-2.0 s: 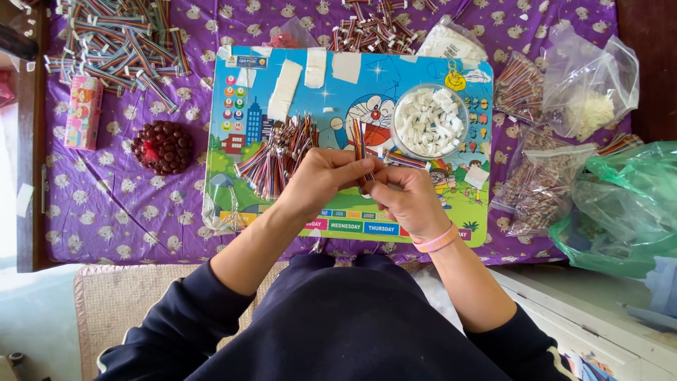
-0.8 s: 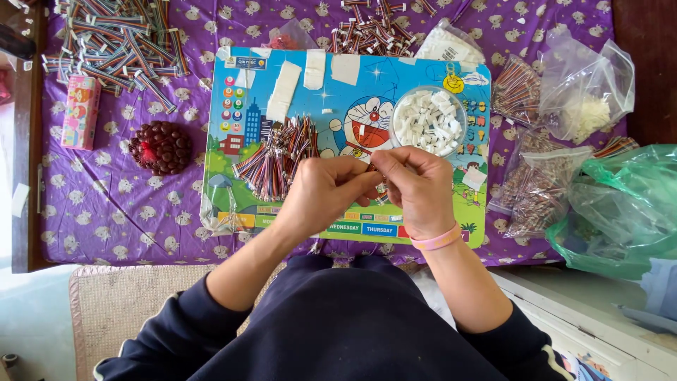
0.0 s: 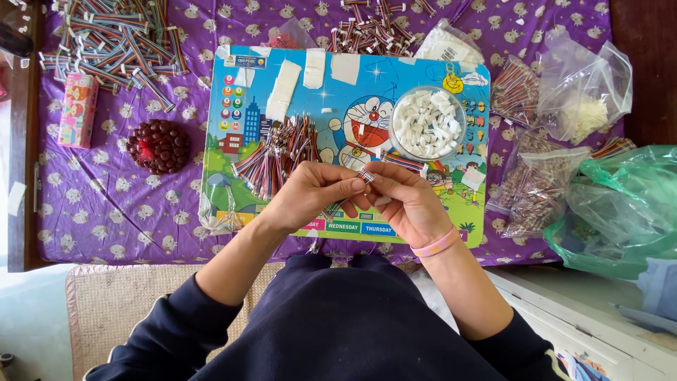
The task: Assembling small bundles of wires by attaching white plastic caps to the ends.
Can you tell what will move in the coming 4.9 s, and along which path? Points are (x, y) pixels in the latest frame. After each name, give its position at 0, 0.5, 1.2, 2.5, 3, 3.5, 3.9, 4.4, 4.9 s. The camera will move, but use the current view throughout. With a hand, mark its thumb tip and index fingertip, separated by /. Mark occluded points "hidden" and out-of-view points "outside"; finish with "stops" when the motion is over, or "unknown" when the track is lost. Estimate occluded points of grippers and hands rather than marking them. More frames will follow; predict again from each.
multicolored wire bundle: (347, 193) (344, 198) (328, 199) (330, 197) (331, 199) (333, 202) (334, 205) (340, 201) (350, 199)
left hand: (365, 185)/(371, 191) (365, 195)/(372, 201) (358, 196)/(360, 202) (361, 197)/(362, 206) (362, 200)/(361, 209) (360, 202)/(363, 211) (360, 208)/(360, 218) (361, 198)/(361, 213) (362, 183)/(364, 201)
right hand: (376, 178)/(368, 165) (376, 178)/(364, 175) (380, 188)/(370, 179) (380, 195)/(370, 181) (381, 197)/(373, 184) (381, 197)/(371, 187) (376, 204)/(368, 195) (368, 202)/(364, 194) (377, 196)/(373, 186)

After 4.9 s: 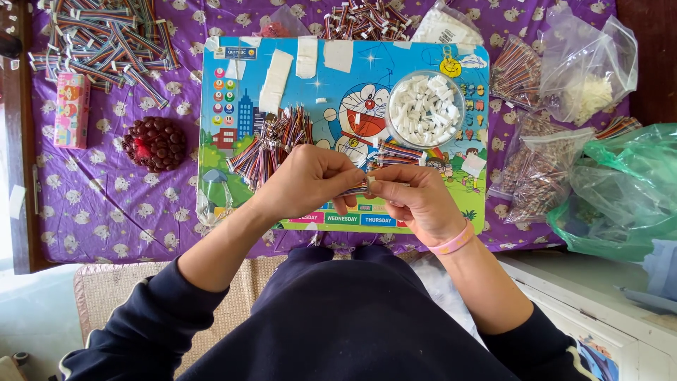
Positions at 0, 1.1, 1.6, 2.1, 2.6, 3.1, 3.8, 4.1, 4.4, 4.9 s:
multicolored wire bundle: (344, 192) (341, 195) (342, 191) (395, 155) (395, 155) (395, 155) hidden hidden hidden hidden
multicolored wire bundle: hidden hidden hidden (249, 149) (324, 139) (340, 171) (352, 195) (340, 188) (352, 197) (335, 201)
handful of white plastic caps: hidden (400, 196) hidden hidden hidden hidden hidden (388, 170) hidden hidden
left hand: (356, 175)/(358, 194) (356, 192)/(358, 207) (354, 187)/(352, 205) (246, 158)/(245, 154) (330, 154)/(327, 157) (342, 151)/(357, 158) (369, 177)/(372, 184) (358, 171)/(364, 175) (368, 181)/(375, 184) (360, 198)/(367, 200)
right hand: (372, 187)/(368, 177) (366, 194)/(364, 188) (367, 189)/(365, 184) (430, 157)/(425, 156) (330, 177)/(330, 189) (364, 190)/(355, 198) (369, 151)/(362, 158) (389, 149)/(366, 138) (372, 157)/(364, 143) (370, 193)/(361, 182)

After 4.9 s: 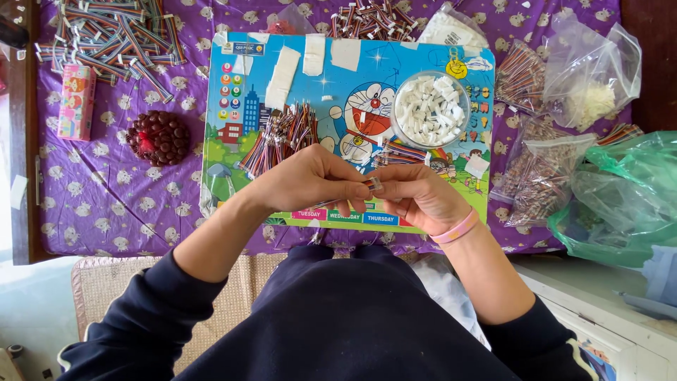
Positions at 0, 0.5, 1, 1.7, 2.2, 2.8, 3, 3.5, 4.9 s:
multicolored wire bundle: (341, 197) (332, 200) (328, 203) (327, 200) (337, 196) (344, 189) (343, 189) (404, 152) (404, 152)
multicolored wire bundle: hidden hidden hidden hidden hidden hidden hidden (253, 160) (362, 198)
left hand: (367, 191)/(375, 194) (364, 201)/(365, 205) (362, 206)/(365, 209) (360, 200)/(364, 203) (358, 196)/(362, 203) (360, 185)/(359, 205) (358, 185)/(358, 205) (250, 158)/(248, 155) (384, 176)/(383, 193)
right hand: (376, 189)/(368, 177) (385, 194)/(375, 178) (385, 195)/(374, 181) (375, 196)/(370, 185) (367, 193)/(368, 184) (365, 187)/(368, 182) (366, 188)/(368, 182) (437, 154)/(434, 157) (366, 155)/(361, 158)

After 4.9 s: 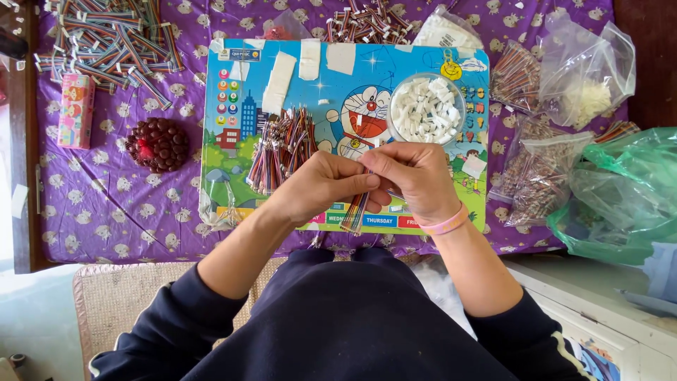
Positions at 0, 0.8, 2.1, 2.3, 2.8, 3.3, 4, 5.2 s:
multicolored wire bundle: (359, 201) (347, 199) (326, 201) (325, 201) (331, 199) (339, 193) stops
left hand: (380, 179)/(379, 196) (368, 191)/(377, 193) (359, 198)/(364, 202) (361, 199)/(363, 202) (358, 200)/(363, 202) (357, 194)/(360, 205) (353, 188)/(355, 205) (354, 183)/(357, 192)
right hand: (362, 158)/(357, 162) (376, 176)/(364, 163) (377, 194)/(370, 181) (376, 194)/(367, 185) (371, 194)/(367, 187) (363, 188)/(363, 182) (360, 187)/(359, 180) (362, 192)/(364, 188)

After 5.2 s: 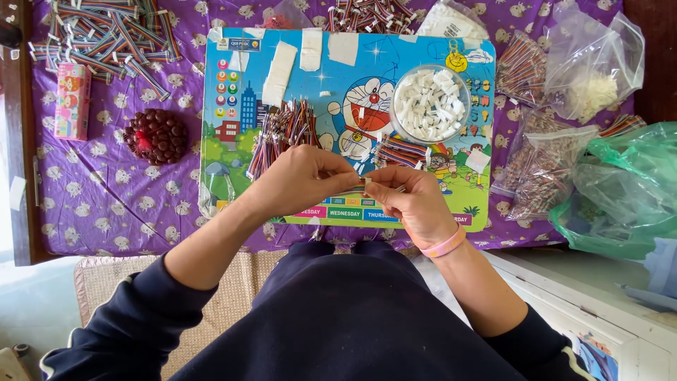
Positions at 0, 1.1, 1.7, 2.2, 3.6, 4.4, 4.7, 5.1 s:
multicolored wire bundle: (341, 183) (338, 187) (397, 158) (397, 158) hidden hidden hidden hidden
multicolored wire bundle: hidden hidden (264, 152) (306, 160) (334, 178) (342, 175) (357, 192) (356, 193)
left hand: (356, 177)/(359, 187) (351, 183)/(350, 195) (270, 158)/(264, 162) (310, 149)/(306, 162) (345, 158)/(356, 158) (373, 157)/(378, 158) (385, 190)/(393, 197) (384, 191)/(393, 196)
right hand: (364, 187)/(366, 183) (361, 188)/(359, 183) (418, 149)/(418, 148) (306, 177)/(316, 180) (362, 160)/(350, 159) (383, 161)/(371, 134) (382, 163)/(373, 147) (375, 158)/(376, 161)

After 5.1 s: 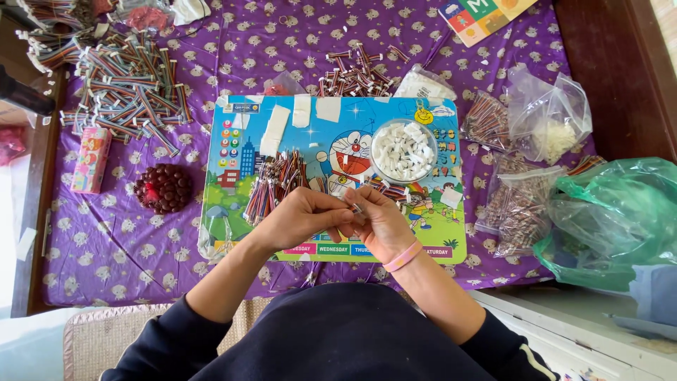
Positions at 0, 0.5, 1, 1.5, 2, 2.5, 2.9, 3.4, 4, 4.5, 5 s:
multicolored wire bundle: (332, 222) (320, 233) (318, 234) (314, 238) (315, 237) (320, 232) (325, 222) (329, 218) (329, 227) (344, 198) (382, 195)
left hand: (352, 216)/(361, 221) (350, 232)/(358, 234) (349, 234)/(353, 238) (343, 241)/(348, 244) (344, 237)/(348, 241) (341, 236)/(343, 244) (336, 224)/(343, 238) (342, 216)/(340, 233) (341, 226)/(346, 241) (325, 193)/(321, 199) (306, 210)/(294, 212)
right hand: (350, 194)/(351, 197) (367, 216)/(359, 214) (370, 225)/(362, 215) (364, 230)/(356, 220) (362, 231)/(354, 220) (348, 228)/(346, 222) (353, 219)/(352, 212) (353, 216)/(354, 210) (351, 227)/(350, 222) (366, 199)/(363, 197) (337, 191)/(336, 192)

